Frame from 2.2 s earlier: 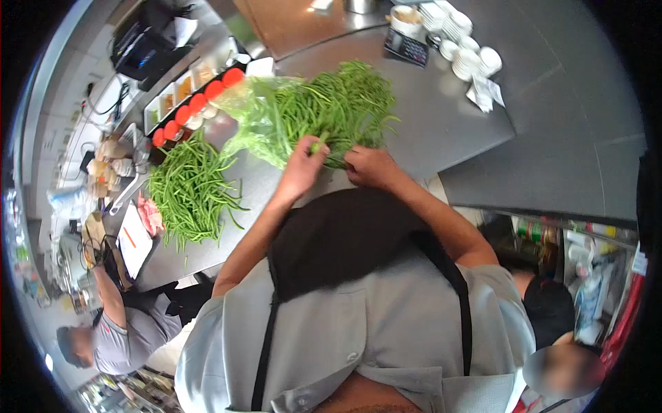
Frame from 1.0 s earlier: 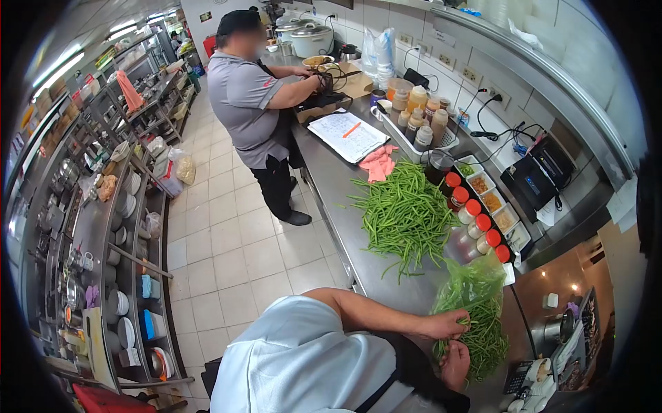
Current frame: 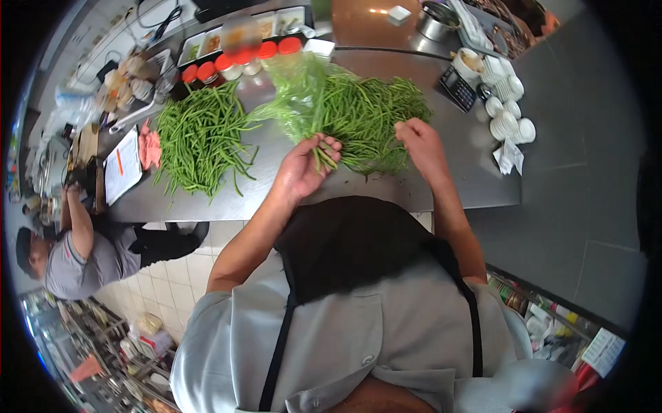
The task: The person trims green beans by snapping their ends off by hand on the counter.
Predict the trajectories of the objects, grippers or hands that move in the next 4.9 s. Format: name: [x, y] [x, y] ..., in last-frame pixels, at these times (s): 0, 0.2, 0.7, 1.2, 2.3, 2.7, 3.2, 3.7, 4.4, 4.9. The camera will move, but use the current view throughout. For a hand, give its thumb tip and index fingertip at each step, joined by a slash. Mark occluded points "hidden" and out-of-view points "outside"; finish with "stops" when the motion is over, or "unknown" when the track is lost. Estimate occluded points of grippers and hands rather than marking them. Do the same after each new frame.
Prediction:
handful of green beans: [324, 158] [321, 155] [362, 152] [346, 140] [340, 162] [344, 138] [366, 160] [357, 143] [347, 152] [365, 156]
left hand: [319, 138]/[323, 135] [315, 135]/[320, 135] [364, 156]/[364, 147] [358, 130]/[362, 133] [342, 136]/[349, 141] [354, 147]/[354, 141] [359, 164]/[366, 154] [370, 145]/[370, 147] [354, 135]/[357, 133] [371, 163]/[373, 164]
right hand: [399, 130]/[399, 137] [386, 153]/[386, 148] [386, 158]/[387, 153] [393, 155]/[391, 149] [378, 151]/[382, 147] [376, 153]/[378, 151] [386, 176]/[388, 175] [381, 162]/[383, 163] [371, 164]/[367, 164] [383, 155]/[387, 156]

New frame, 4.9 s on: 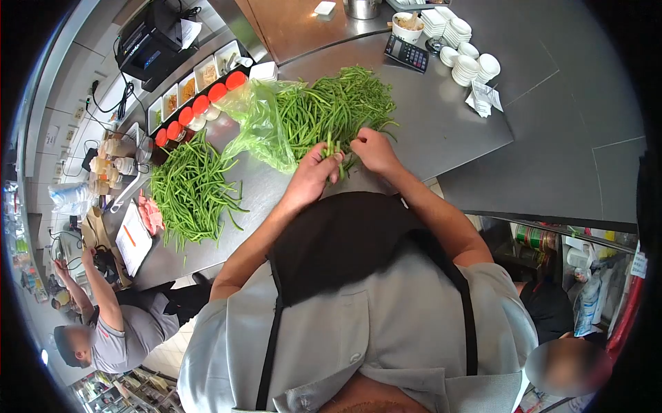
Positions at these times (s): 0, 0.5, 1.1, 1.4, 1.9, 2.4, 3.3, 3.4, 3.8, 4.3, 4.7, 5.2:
handful of green beans: [330, 153] [311, 158] [358, 160] [327, 147] [324, 160] [325, 161] [312, 150] [324, 143] [350, 126] [371, 135] [347, 132] [309, 161]
left hand: [338, 158]/[341, 158] [308, 137]/[312, 140] [351, 162]/[353, 155] [336, 138]/[340, 141] [325, 136]/[332, 137] [322, 139]/[331, 144] [324, 147]/[325, 145] [337, 142]/[331, 137] [360, 137]/[348, 123] [373, 139]/[366, 133] [357, 137]/[347, 131] [318, 155]/[312, 153]
right hand: [352, 145]/[358, 145] [352, 107]/[353, 106] [376, 162]/[380, 160] [371, 138]/[369, 141] [352, 152]/[350, 153] [372, 125]/[371, 124] [377, 117]/[376, 113] [375, 120]/[374, 117] [366, 120]/[367, 119] [388, 123]/[385, 118] [371, 134]/[370, 132] [345, 156]/[348, 155]

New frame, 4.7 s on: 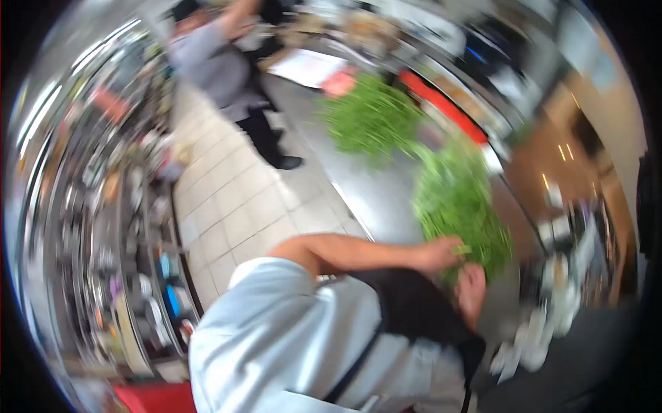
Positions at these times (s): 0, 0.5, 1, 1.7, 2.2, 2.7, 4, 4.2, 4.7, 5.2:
handful of green beans: [461, 250] [432, 224] [432, 232] [410, 230] [430, 239] [452, 258] [435, 252] [439, 260] [432, 254] [460, 246]
left hand: [459, 259]/[462, 249] [439, 231]/[439, 225] [437, 240]/[438, 230] [419, 214]/[424, 218] [426, 240]/[436, 235] [446, 258]/[454, 252] [450, 242]/[453, 244] [451, 254]/[453, 259] [446, 243]/[447, 246] [460, 257]/[463, 251]
right hand: [462, 270]/[463, 269] [440, 254]/[440, 256] [443, 261]/[445, 260] [464, 275]/[466, 275] [448, 263]/[449, 262] [457, 266]/[461, 263] [457, 267]/[458, 266] [471, 256]/[469, 259] [476, 251]/[478, 255] [482, 255]/[484, 258]

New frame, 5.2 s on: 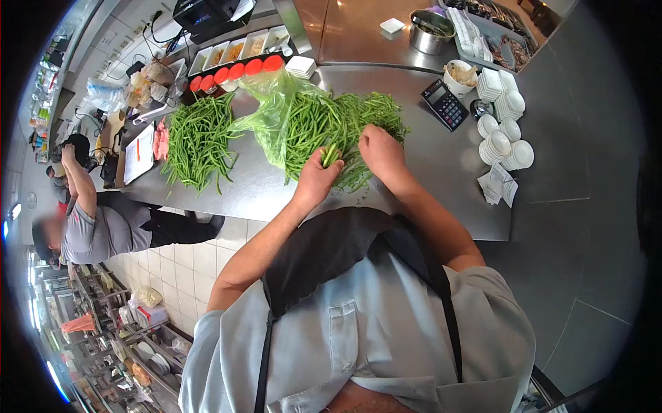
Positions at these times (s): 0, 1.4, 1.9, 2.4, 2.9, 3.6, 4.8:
handful of green beans: [331, 156] [321, 177] [319, 188] [227, 134] [227, 131] hidden hidden
left hand: [341, 162]/[339, 156] [326, 157]/[333, 160] [327, 173]/[332, 177] [247, 129]/[236, 136] [245, 130]/[234, 127] [321, 139]/[316, 133] [322, 188]/[324, 173]
right hand: [361, 139]/[367, 139] [352, 185]/[354, 189] [345, 204]/[345, 208] [370, 182]/[377, 190] [385, 189]/[384, 185] [371, 176]/[370, 165] [382, 177]/[383, 170]

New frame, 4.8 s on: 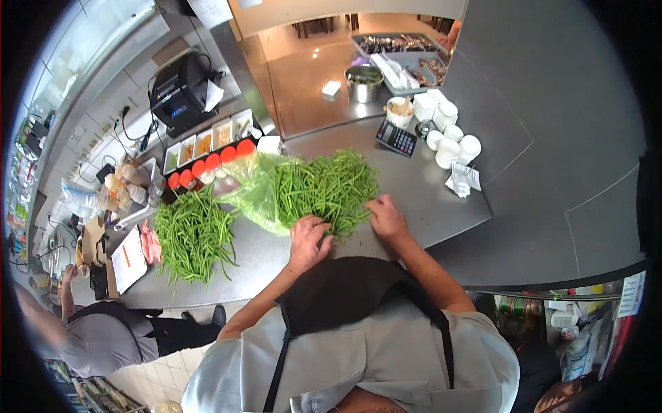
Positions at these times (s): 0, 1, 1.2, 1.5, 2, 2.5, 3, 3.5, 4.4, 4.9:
small bunch of green beans: hidden [353, 222] [350, 225] [344, 227] [331, 223] [318, 212] [339, 221] [340, 221] [344, 218] [326, 211]
left hand: [330, 239]/[328, 226] [344, 227]/[342, 221] [342, 230]/[342, 224] [340, 228]/[342, 226] [327, 221]/[334, 218] [324, 215]/[317, 209] [332, 227]/[330, 221] [328, 227]/[330, 220] [344, 223]/[342, 216] [322, 205]/[327, 202]
right hand: [373, 213]/[371, 208] [369, 220]/[370, 217] [366, 224]/[367, 222] [355, 219]/[351, 224] [352, 231]/[350, 231] [360, 221]/[360, 222] [353, 230]/[353, 226] [356, 219]/[356, 215] [355, 206]/[352, 210] [353, 216]/[350, 213]

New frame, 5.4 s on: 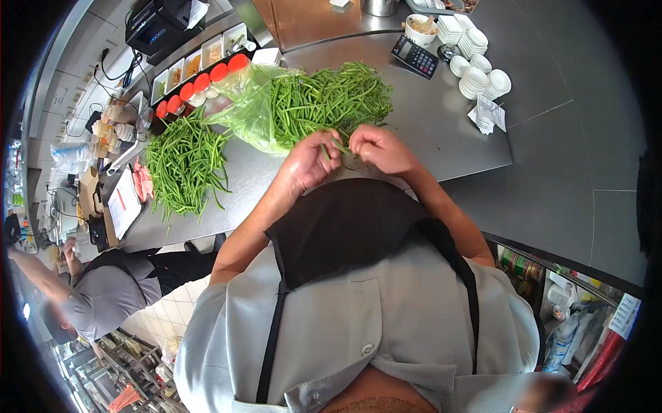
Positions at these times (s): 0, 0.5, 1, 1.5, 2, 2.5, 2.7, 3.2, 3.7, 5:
small bunch of green beans: [333, 148] [342, 146] [337, 131] [333, 134] [300, 163] [309, 155] [276, 156] [293, 153] [300, 148] [295, 143]
left hand: [329, 137]/[335, 135] [339, 149]/[337, 144] [342, 125]/[351, 131] [330, 123]/[340, 126] [308, 168]/[310, 176] [312, 162]/[316, 167] [283, 159]/[283, 158] [294, 156]/[289, 156] [300, 153]/[293, 148] [290, 136]/[294, 133]
right hand: [357, 150]/[355, 151] [367, 151]/[369, 148] [370, 120]/[369, 121] [357, 140]/[356, 138] [348, 181]/[345, 178] [356, 141]/[352, 145] [360, 151]/[362, 161] [341, 163]/[345, 164] [325, 144]/[325, 140] [323, 155]/[321, 156]

